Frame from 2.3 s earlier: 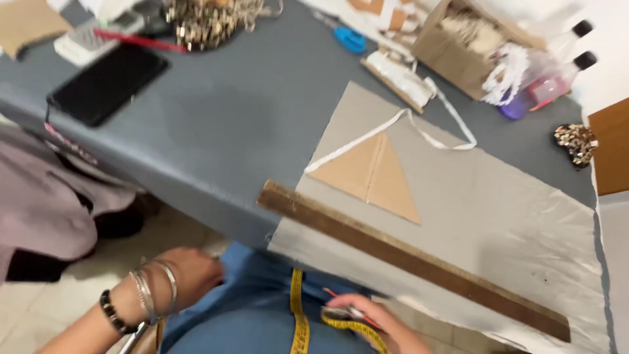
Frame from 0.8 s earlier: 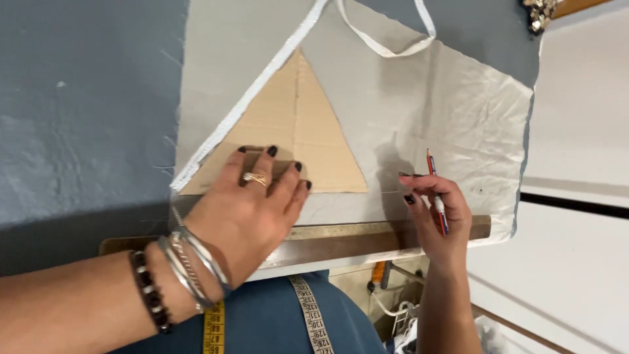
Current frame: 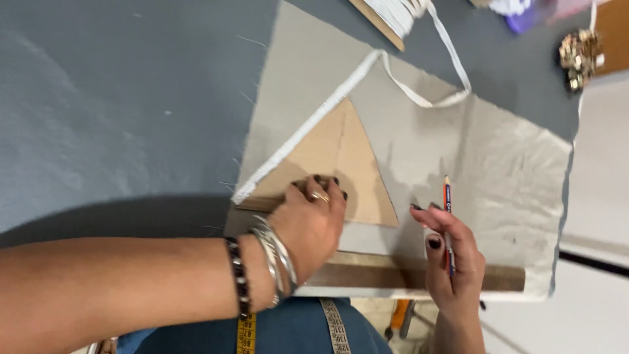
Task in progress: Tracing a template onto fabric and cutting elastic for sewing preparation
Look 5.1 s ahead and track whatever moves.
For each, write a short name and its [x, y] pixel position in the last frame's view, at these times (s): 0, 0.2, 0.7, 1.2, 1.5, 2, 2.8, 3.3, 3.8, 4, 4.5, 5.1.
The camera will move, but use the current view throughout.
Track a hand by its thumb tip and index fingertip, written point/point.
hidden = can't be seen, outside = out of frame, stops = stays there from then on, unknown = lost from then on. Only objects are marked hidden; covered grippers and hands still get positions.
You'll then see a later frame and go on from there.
red and blue striped pencil: [449, 226] [435, 193] [293, 152] [273, 165] [271, 162] [297, 142] [319, 111] [340, 92] [327, 101] [326, 101] [355, 82] [382, 60]
left hand: [313, 231]/[338, 188] [329, 232]/[346, 195] [354, 229]/[358, 194] [386, 264]/[387, 227] [393, 261]/[393, 224] [358, 235]/[361, 199] [347, 233]/[354, 201] [349, 234]/[355, 205] [338, 230]/[343, 209] [336, 216]/[342, 193] [330, 206]/[342, 188] [325, 211]/[335, 188]
right hand: [436, 240]/[434, 214] [442, 191]/[423, 187] [305, 134]/[305, 142] [278, 149]/[285, 160] [276, 147]/[282, 158] [305, 128]/[307, 136] [326, 94]/[328, 97] [348, 70]/[349, 83] [334, 87]/[334, 91] [314, 98]/[313, 108] [350, 77]/[348, 97] [377, 54]/[367, 86]

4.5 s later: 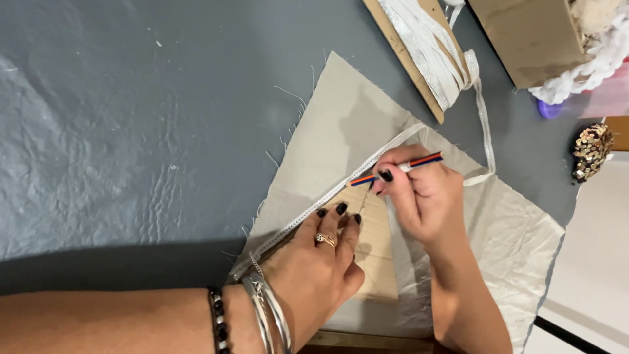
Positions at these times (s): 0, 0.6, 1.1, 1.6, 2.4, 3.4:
red and blue striped pencil: [395, 170] [429, 153] [468, 205] [427, 212] [425, 239] [430, 277]
left hand: [335, 286]/[349, 263] [327, 289]/[341, 261] [326, 277]/[352, 249] [342, 259]/[372, 199] [344, 271]/[365, 201] [350, 274]/[376, 212]
right hand: [391, 166]/[382, 182] [425, 147]/[404, 173] [465, 206]/[467, 197] [439, 219]/[426, 202] [433, 243]/[421, 229] [413, 266]/[404, 261]

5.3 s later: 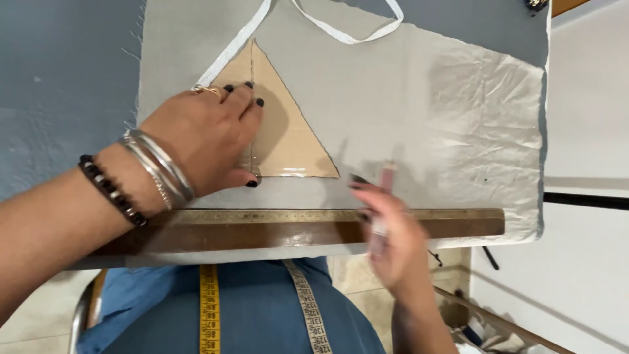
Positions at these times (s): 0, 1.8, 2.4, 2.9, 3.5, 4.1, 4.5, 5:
triangular cardboard template: [263, 130] [360, 75] [429, 109] [420, 126] [418, 136] [412, 141] [412, 137] [409, 135]
red and blue striped pencil: [382, 208] [356, 175] [427, 182] [489, 188] [484, 185] [482, 189] [564, 208] [498, 201]
left hand: [254, 184]/[257, 106] [333, 35]/outside [415, 42]/[431, 39] [364, 134]/[362, 130] [334, 169]/[334, 177] [328, 169]/[334, 169] [320, 173]/[339, 171] [309, 178]/[337, 172]
right hand: [376, 227]/[365, 194] [341, 169]/[353, 159] [459, 171]/[500, 145] [461, 164]/[483, 164] [456, 170]/[491, 160] [458, 171]/[470, 167] [548, 190]/[558, 185] [474, 190]/[494, 179]

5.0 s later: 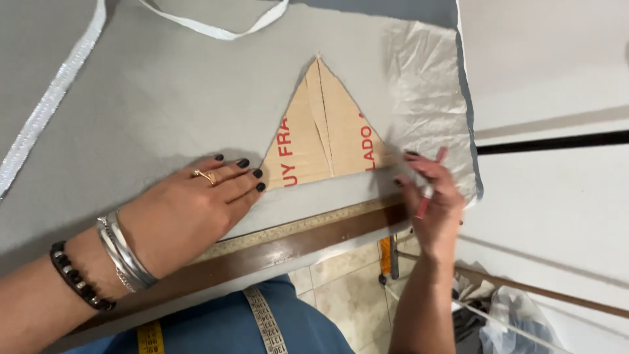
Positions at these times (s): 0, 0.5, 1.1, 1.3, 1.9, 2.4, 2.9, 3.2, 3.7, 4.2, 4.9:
red and blue striped pencil: [430, 184] [411, 175] [404, 169] [404, 166] [408, 168] [408, 169] [409, 168] [410, 169] [409, 169] [410, 168] [420, 169]
left hand: [226, 205]/[257, 191] [236, 204]/[260, 192] [308, 235]/[302, 191] [307, 227]/[310, 189] [307, 222]/[312, 195] [312, 225]/[314, 190] [310, 224]/[318, 200] [311, 225]/[317, 203] [323, 226]/[322, 189] [310, 218]/[314, 185] [307, 233]/[316, 192]
right hand: [407, 176]/[422, 163] [385, 172]/[395, 161] [385, 166]/[386, 155] [384, 165]/[390, 153] [387, 167]/[394, 154] [387, 167]/[394, 155] [388, 167]/[393, 154] [390, 168]/[395, 155] [389, 169]/[394, 155] [389, 168]/[394, 154] [405, 163]/[404, 153]

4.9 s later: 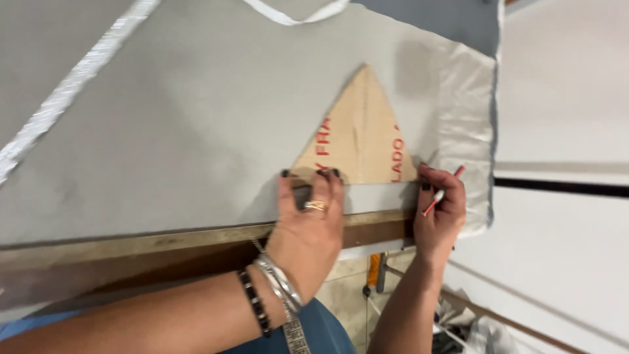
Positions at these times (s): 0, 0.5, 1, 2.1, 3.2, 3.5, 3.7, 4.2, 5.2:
red and blue striped pencil: [443, 192] [442, 191] [439, 188] [438, 188] [311, 147] [308, 150] [321, 129] [335, 112] [366, 56]
left hand: [321, 236]/[337, 196] [329, 227]/[336, 185] [332, 222]/[338, 186] [333, 227]/[340, 186] [346, 223]/[347, 186] [346, 222]/[351, 182] [346, 218]/[350, 177] [340, 225]/[345, 175] [363, 185]/[360, 169]
right hand: [430, 183]/[430, 173] [420, 182]/[427, 175] [413, 179]/[424, 173] [412, 180]/[425, 174] [304, 140]/[302, 152] [303, 140]/[300, 150] [312, 125]/[315, 153] [327, 104]/[331, 134] [363, 53]/[360, 61]

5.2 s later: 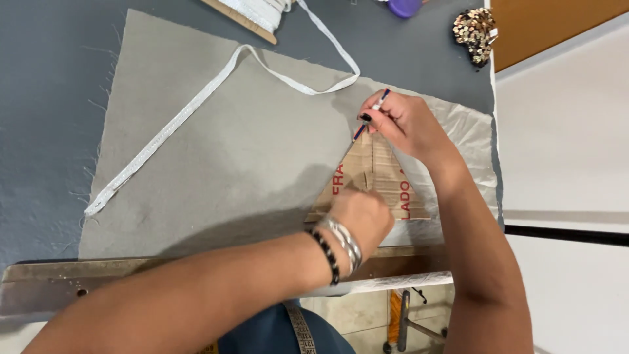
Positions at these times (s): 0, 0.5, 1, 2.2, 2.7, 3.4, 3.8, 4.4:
red and blue striped pencil: [371, 115] [374, 112] [400, 95] [409, 138] [432, 177] [460, 227] [461, 234] [461, 241]
left hand: [373, 220]/[370, 206] [381, 173]/[378, 162] [375, 168]/[368, 166] [395, 172]/[380, 155] [394, 171]/[383, 158] [371, 210]/[383, 155] [370, 211]/[380, 155] [374, 216]/[390, 159]
right hand: [368, 112]/[366, 118] [369, 111]/[366, 111] [396, 91]/[392, 93] [396, 133]/[392, 127] [420, 172]/[415, 168] [449, 217]/[443, 213] [452, 221]/[446, 219] [443, 233]/[447, 221]

